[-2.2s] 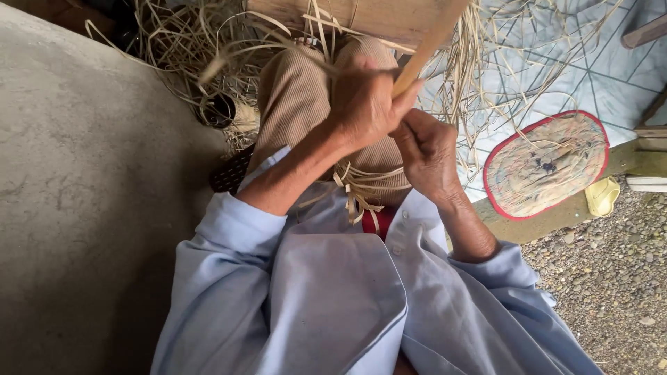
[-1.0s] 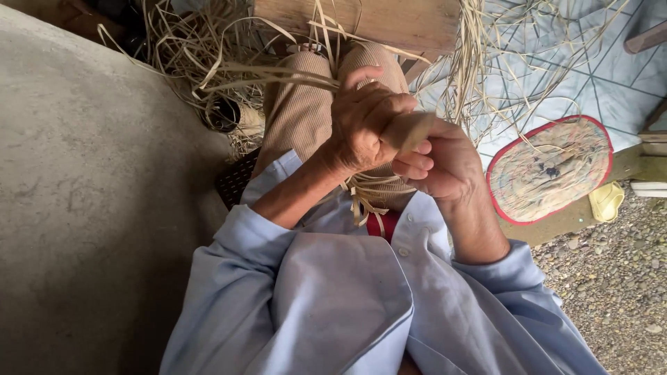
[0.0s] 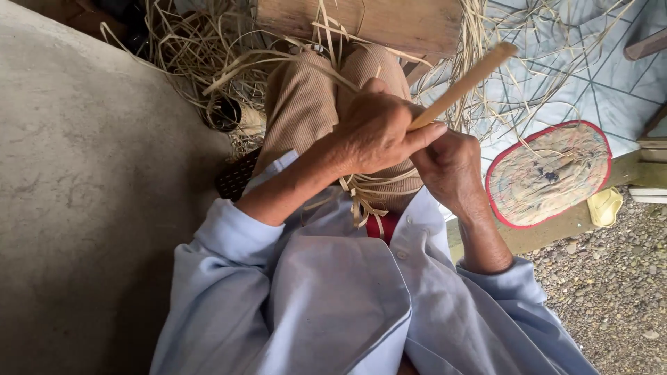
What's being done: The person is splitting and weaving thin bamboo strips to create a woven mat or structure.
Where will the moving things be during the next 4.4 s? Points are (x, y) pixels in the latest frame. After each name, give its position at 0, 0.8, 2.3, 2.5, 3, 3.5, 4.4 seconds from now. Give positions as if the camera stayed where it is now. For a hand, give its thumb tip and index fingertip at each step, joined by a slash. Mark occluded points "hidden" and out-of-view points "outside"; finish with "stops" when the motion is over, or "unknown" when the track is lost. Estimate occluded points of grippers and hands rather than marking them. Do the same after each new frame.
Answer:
flat bamboo scraper stick: (438, 107) (339, 21) hidden (393, 77) (403, 73) (333, 43) (368, 150)
bunch of thin bamboo strips: (339, 78) (406, 148) (334, 66) (288, 65) (389, 131) (363, 115) (321, 83)
left hand: (440, 122)/(409, 138) (355, 24)/(343, 46) unknown
right hand: (409, 134)/(425, 163) (496, 271)/(514, 276) (407, 123)/(403, 126) (385, 131)/(381, 132) (399, 145)/(400, 161) (440, 166)/(438, 170) (409, 111)/(408, 122)

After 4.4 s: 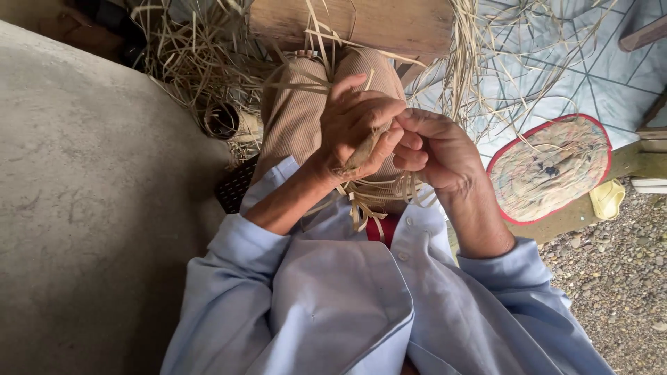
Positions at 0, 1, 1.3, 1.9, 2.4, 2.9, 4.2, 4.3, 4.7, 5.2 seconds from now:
flat bamboo scraper stick: (362, 153) (217, 21) (366, 62) (370, 64) (265, 33) (415, 117) (404, 79) (377, 61) (288, 34) (389, 98)
bunch of thin bamboo strips: (313, 89) (312, 107) (362, 140) (374, 128) (321, 120) (314, 109) (396, 138) (388, 130) (383, 119) (306, 107)
left hand: (399, 131)/(404, 113) (232, 8)/(229, 37) (370, 93)/(345, 108) (362, 83)/(351, 99) (277, 42)/(267, 61) (409, 129)/(391, 141) (406, 94)/(388, 113) (382, 68)/(368, 95) (299, 39)/(291, 57) (390, 112)/(378, 122)
right hand: (402, 112)/(401, 123) (396, 181)/(396, 191) (388, 160)/(390, 166) (407, 162)/(405, 167) (415, 175)/(413, 179) (393, 164)/(399, 183) (409, 161)/(411, 175) (422, 176)/(421, 178) (518, 184)/(522, 174) (384, 140)/(386, 141)

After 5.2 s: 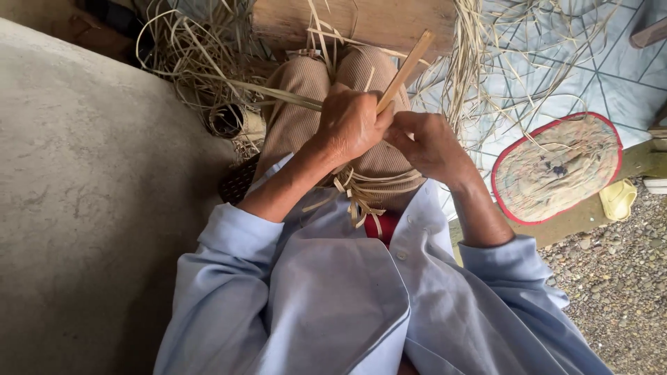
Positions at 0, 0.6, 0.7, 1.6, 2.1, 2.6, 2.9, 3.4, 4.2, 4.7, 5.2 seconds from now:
flat bamboo scraper stick: (391, 94) hidden hidden (336, 48) (188, 26) (342, 141) (303, 58) (180, 28) (358, 58) (211, 23) (368, 129)
bunch of thin bamboo strips: (307, 103) (295, 64) (288, 50) (362, 115) (309, 104) (309, 86) (357, 104) (300, 109) (373, 122) (324, 86) (314, 89)
right hand: (385, 136)/(387, 136) (449, 126)/(446, 131) (428, 130)/(425, 131) (404, 153)/(401, 166) (446, 165)/(442, 173) (388, 119)/(384, 129) (377, 125)/(371, 129) (390, 179)/(387, 189) (417, 163)/(413, 168) (450, 150)/(441, 154) (409, 120)/(411, 132)

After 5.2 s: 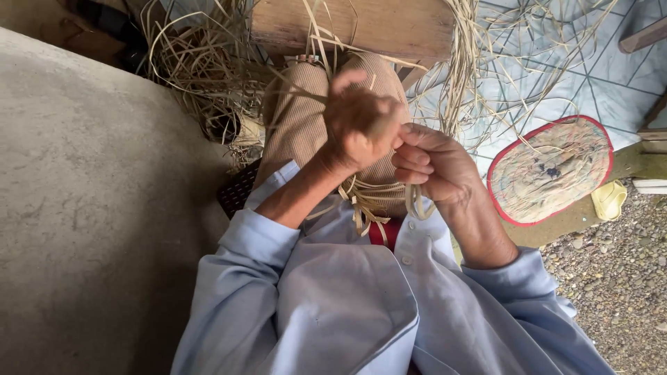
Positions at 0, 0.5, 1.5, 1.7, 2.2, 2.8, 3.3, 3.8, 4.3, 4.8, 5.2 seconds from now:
flat bamboo scraper stick: (367, 135) (200, 34) (344, 54) (298, 41) (334, 67) (388, 95) (258, 42) (231, 53) (393, 117) (309, 46) (167, 31)
bunch of thin bamboo strips: (313, 96) (320, 111) (381, 130) (377, 126) (380, 129) (382, 135) (351, 121) (348, 99) (410, 129) (366, 111) (312, 120)
left hand: (395, 102)/(381, 109) (214, 21)/(224, 39) (350, 69)/(339, 85) (303, 52)/(297, 67) (336, 83)/(327, 99) (395, 107)/(378, 118) (264, 54)/(257, 65) (254, 51)/(255, 74) (418, 127)/(413, 109) (328, 39)/(329, 60) (183, 15)/(189, 41)
right hand: (408, 126)/(411, 138) (418, 175)/(413, 180) (441, 189)/(438, 184) (489, 197)/(487, 192) (457, 127)/(460, 98) (389, 141)/(397, 163) (454, 168)/(453, 176) (425, 135)/(418, 139) (415, 126)/(415, 133) (397, 145)/(392, 157) (408, 176)/(405, 183)

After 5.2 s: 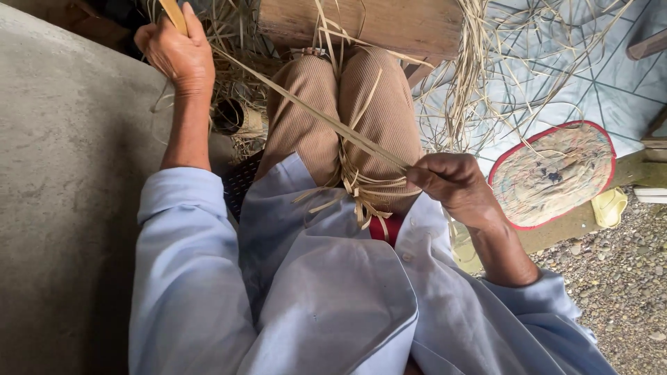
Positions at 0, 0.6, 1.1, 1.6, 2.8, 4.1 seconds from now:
flat bamboo scraper stick: (176, 19) (405, 99) (263, 31) (393, 82) (376, 84) (327, 72)
bunch of thin bamboo strips: (318, 115) (319, 109) (353, 128) (305, 101) (380, 142) (382, 109)
left hand: (193, 3)/(197, 30) (407, 117)/(391, 125) (272, 42)/(267, 63) (388, 99)/(375, 116) (372, 108)/(351, 129) (348, 83)/(346, 79)
right hand: (412, 175)/(409, 181) (388, 149)/(389, 165) (456, 197)/(452, 187) (378, 137)/(376, 121) (398, 158)/(394, 161) (413, 131)/(408, 143)

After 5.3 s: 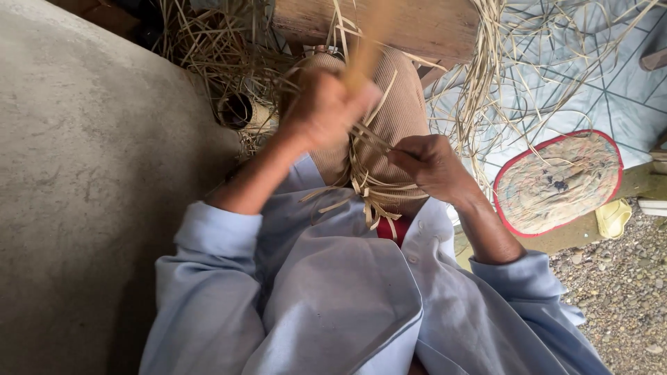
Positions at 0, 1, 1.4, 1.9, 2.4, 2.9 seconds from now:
flat bamboo scraper stick: (361, 65) (313, 50) (404, 100) (241, 58) (276, 88) (198, 76)
bunch of thin bamboo strips: (370, 139) (387, 106) (318, 92) (366, 111) (357, 121) (353, 108)
left hand: (366, 83)/(346, 105) (318, 65)/(315, 81) (398, 114)/(378, 118) (278, 75)/(283, 82) (293, 110)/(290, 113) (227, 87)/(209, 95)
right hand: (392, 157)/(391, 166) (490, 153)/(496, 131) (376, 146)/(375, 158) (392, 138)/(388, 155) (396, 147)/(396, 163) (404, 149)/(400, 158)

